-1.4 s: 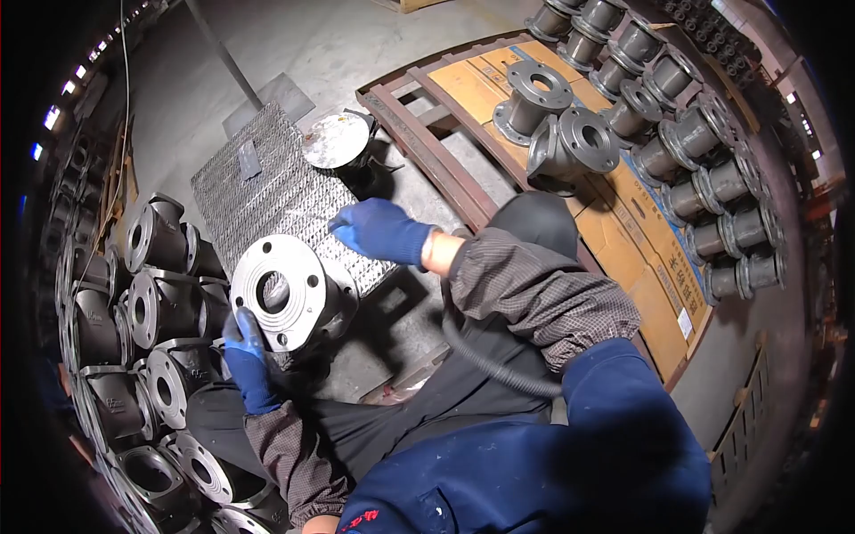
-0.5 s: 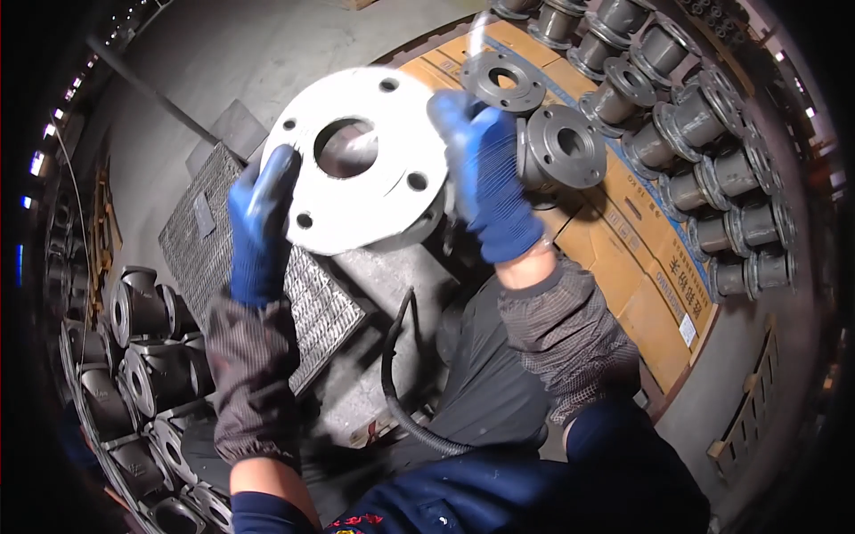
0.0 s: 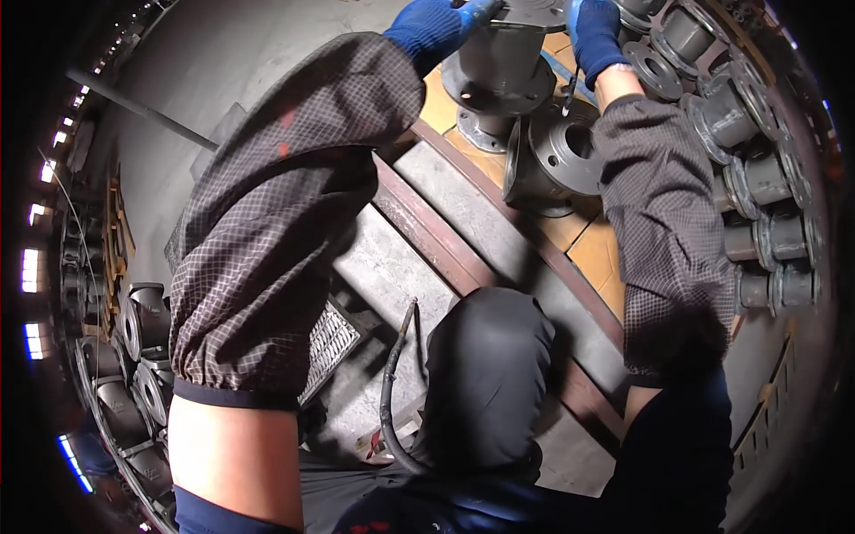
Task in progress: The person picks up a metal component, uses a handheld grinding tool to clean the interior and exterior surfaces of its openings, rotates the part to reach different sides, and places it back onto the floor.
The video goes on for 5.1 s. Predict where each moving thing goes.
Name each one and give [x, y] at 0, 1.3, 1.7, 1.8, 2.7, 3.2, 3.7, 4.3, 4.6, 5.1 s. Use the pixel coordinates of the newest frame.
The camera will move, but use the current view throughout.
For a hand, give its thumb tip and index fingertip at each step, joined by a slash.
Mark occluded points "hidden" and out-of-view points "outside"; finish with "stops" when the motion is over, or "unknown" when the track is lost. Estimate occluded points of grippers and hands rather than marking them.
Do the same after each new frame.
grey flanged metal valve body: [505, 47] [452, 20] stops
grey flanged metal valve body: [155, 398] [155, 398] [155, 398] [155, 398] [186, 461] [206, 451] [194, 480] [216, 435] [216, 447] [219, 469]
thin flat metal scraper blade: [574, 77] [623, 101] [558, 117] [533, 125] [191, 302] [192, 311] [230, 298] [201, 336] [209, 378] [229, 446]
left hand: [498, 4]/outside [350, 237]/[344, 206] [310, 359]/[305, 339] [300, 377]/[292, 358] [198, 440]/[175, 440] [232, 417]/[198, 402] [252, 458]/[235, 443] [189, 414]/[205, 401] [199, 422]/[225, 413] [218, 442]/[250, 438]
right hand: outside/[569, 3] [621, 111]/[630, 115] [613, 181]/[615, 176] [584, 200]/[586, 194] [178, 299]/[180, 287] [196, 325]/[195, 309] [216, 311]/[230, 305] [188, 354]/[205, 329] [204, 388]/[200, 369] [227, 443]/[217, 439]

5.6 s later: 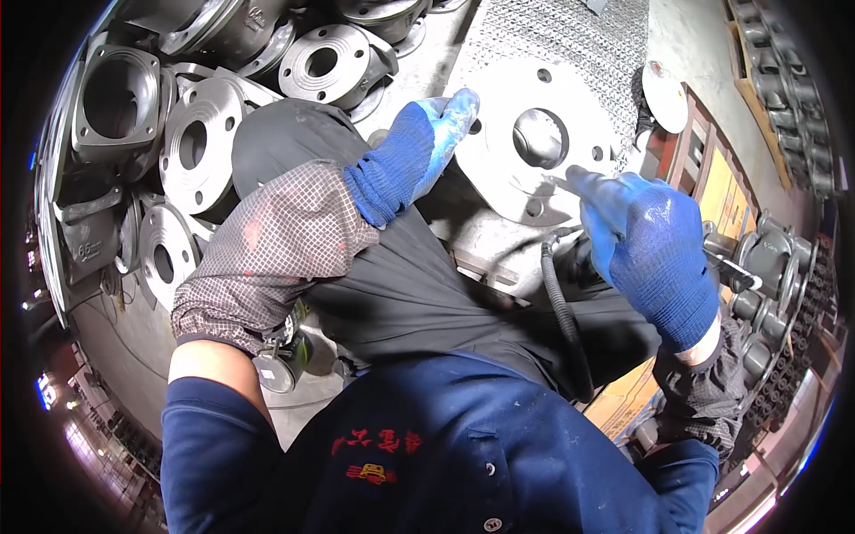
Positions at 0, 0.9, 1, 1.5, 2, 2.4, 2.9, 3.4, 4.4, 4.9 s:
thin flat metal scraper blade: [648, 227] [574, 249] [578, 266] [579, 225] [594, 264] [568, 259] [560, 264] [556, 238] [663, 110] hidden
left hand: [479, 92]/[480, 128] [485, 93]/[475, 130] [487, 95]/[474, 128] [485, 95]/[476, 126] [488, 97]/[475, 128] [485, 95]/[471, 126] [479, 93]/[468, 118] [480, 92]/[469, 125] [535, 270]/[565, 235] [527, 217]/[526, 208]
right hand: [597, 200]/[580, 173] [530, 219]/[529, 172] [533, 233]/[531, 186] [549, 185]/[547, 142] [550, 231]/[547, 188] [532, 228]/[529, 182] [526, 224]/[526, 181] [516, 203]/[521, 160] [659, 126]/[652, 95] [666, 126]/[651, 105]

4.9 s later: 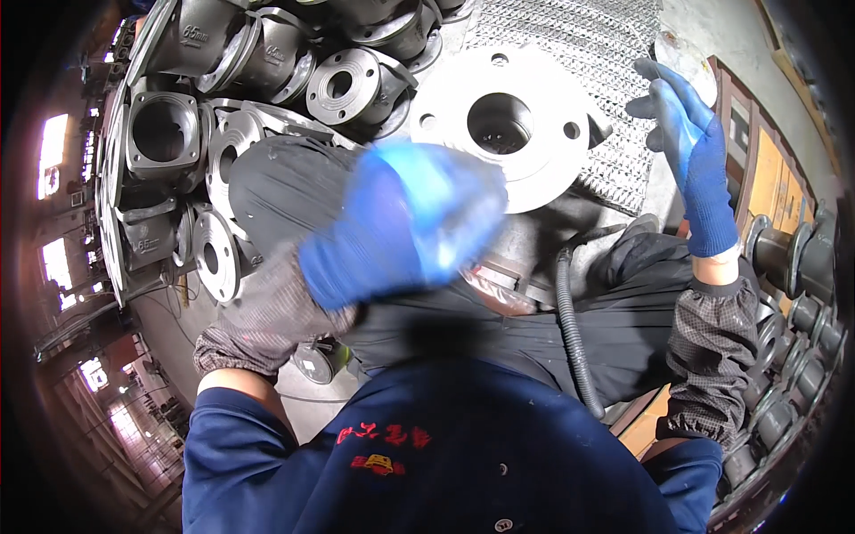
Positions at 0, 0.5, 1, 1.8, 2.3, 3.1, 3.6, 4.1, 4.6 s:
grey flanged metal valve body: [504, 129] [497, 136] [572, 170] [568, 146] [571, 143] [570, 135] [577, 135] [565, 124] [557, 115]
thin flat metal scraper blade: hidden hidden hidden [712, 193] [691, 215] [674, 231] [655, 185] [587, 75] [562, 68]
grinding tool with ribbed flexible hose: [565, 254] [565, 254] [565, 254] [565, 254] [565, 254] [565, 254] [655, 242] [582, 176] [544, 161]
left hand: [483, 206]/[485, 198] [446, 79]/[450, 83] [578, 132]/[597, 109] [632, 139]/[608, 109] [657, 151]/[622, 131] [604, 92]/[583, 63] [599, 85]/[629, 81] [613, 53]/[630, 94] [593, 45]/[620, 86]
right hand: [658, 85]/[642, 67] [643, 83]/[628, 80] [643, 135]/[633, 111] [714, 191]/[709, 169] [662, 215]/[665, 210] [651, 222]/[650, 228] [692, 218]/[682, 217] [585, 163]/[582, 158] [613, 131]/[530, 155]

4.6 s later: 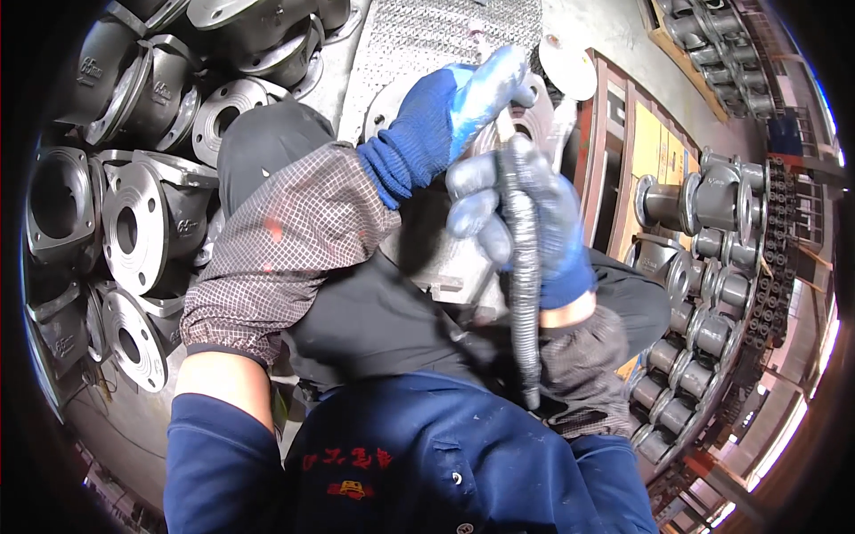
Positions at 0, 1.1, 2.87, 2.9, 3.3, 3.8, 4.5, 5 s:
grey flanged metal valve body: [465, 131] [469, 151] [390, 144] [384, 142] [388, 118] [402, 126] [371, 129] [402, 155]
thin flat metal scraper blade: [492, 93] [631, 230] [501, 168] [492, 166] [478, 145] [544, 143] [468, 152] [513, 157]
grinding tool with ribbed flexible hose: [517, 187] [564, 204] [502, 152] [492, 149] [472, 133] [550, 129] [468, 148] [508, 146]
left hand: [520, 71]/[529, 101] [544, 147]/[570, 130] [319, 56]/[334, 61] [316, 53]/[329, 57] [424, 136]/[362, 52] [394, 122]/[338, 53] [294, 111]/[302, 72] [342, 127]/[335, 97]
right hand: [538, 145]/[464, 175] [610, 228]/[596, 215] [480, 145]/[477, 107] [476, 137]/[467, 104] [474, 79]/[446, 76] [533, 99]/[512, 104] [455, 102]/[433, 112] [492, 140]/[488, 122]

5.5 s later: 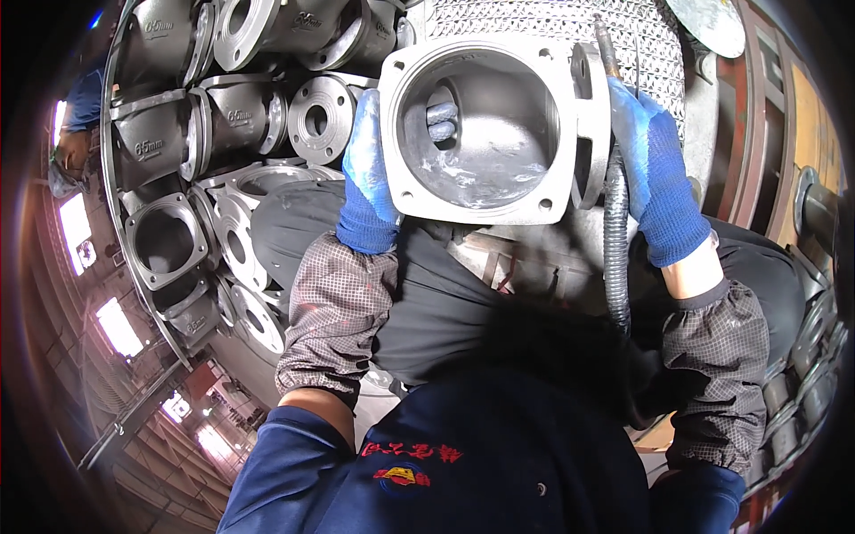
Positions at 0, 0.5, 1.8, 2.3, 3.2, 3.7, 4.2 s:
grey flanged metal valve body: [488, 128] [486, 119] [496, 132] [495, 154] stops
thin flat metal scraper blade: [636, 113] [711, 141] [550, 206] [578, 318] [756, 197] [798, 241] [530, 230]
grinding tool with ribbed flexible hose: [617, 140] [673, 167] [527, 252] [552, 322] [722, 245] [627, 260] [627, 260]
left hand: [377, 114]/[397, 88] [361, 116]/[397, 95] [373, 173]/[375, 135] [485, 266]/[558, 262] [601, 283]/[614, 259] [578, 317]/[597, 278] [553, 364]/[561, 346]
right hand: [605, 89]/[601, 100] [662, 105]/[651, 91] [494, 245]/[481, 204] [511, 331]/[510, 354] [730, 190]/[706, 182] [784, 201]/[741, 141] [523, 244]/[521, 177]

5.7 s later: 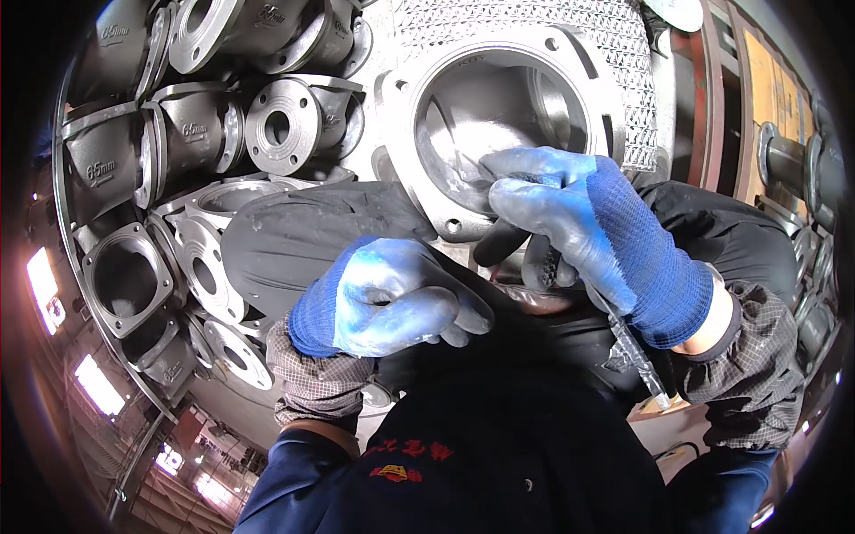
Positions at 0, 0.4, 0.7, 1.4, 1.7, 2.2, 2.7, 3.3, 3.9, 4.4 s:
grey flanged metal valve body: [500, 131] [500, 131] [492, 125] [516, 124] [489, 134] [467, 81] [469, 71] [465, 69] [460, 69] [458, 94]
thin flat metal scraper blade: [568, 260] [660, 178] [694, 168] [698, 144] [652, 131] [597, 120] [589, 95] [588, 93] [579, 79] [577, 105]
left hand: [438, 292]/[464, 316] [499, 287]/[486, 183] [458, 241]/[473, 171] [447, 159]/[453, 123] [368, 134]/[387, 114] [338, 62]/[378, 53] [337, 50]/[364, 37] [336, 56]/[344, 38] [333, 42]/[359, 29] [338, 61]/[357, 34]
right hand: [523, 212]/[498, 160] [646, 180]/[597, 114] [672, 157]/[681, 99] [711, 108]/[667, 85] [615, 110]/[602, 99] [578, 53]/[569, 50] [574, 42]/[568, 35] [579, 26]/[565, 29] [569, 11]/[547, 18] [550, 25]/[527, 33]

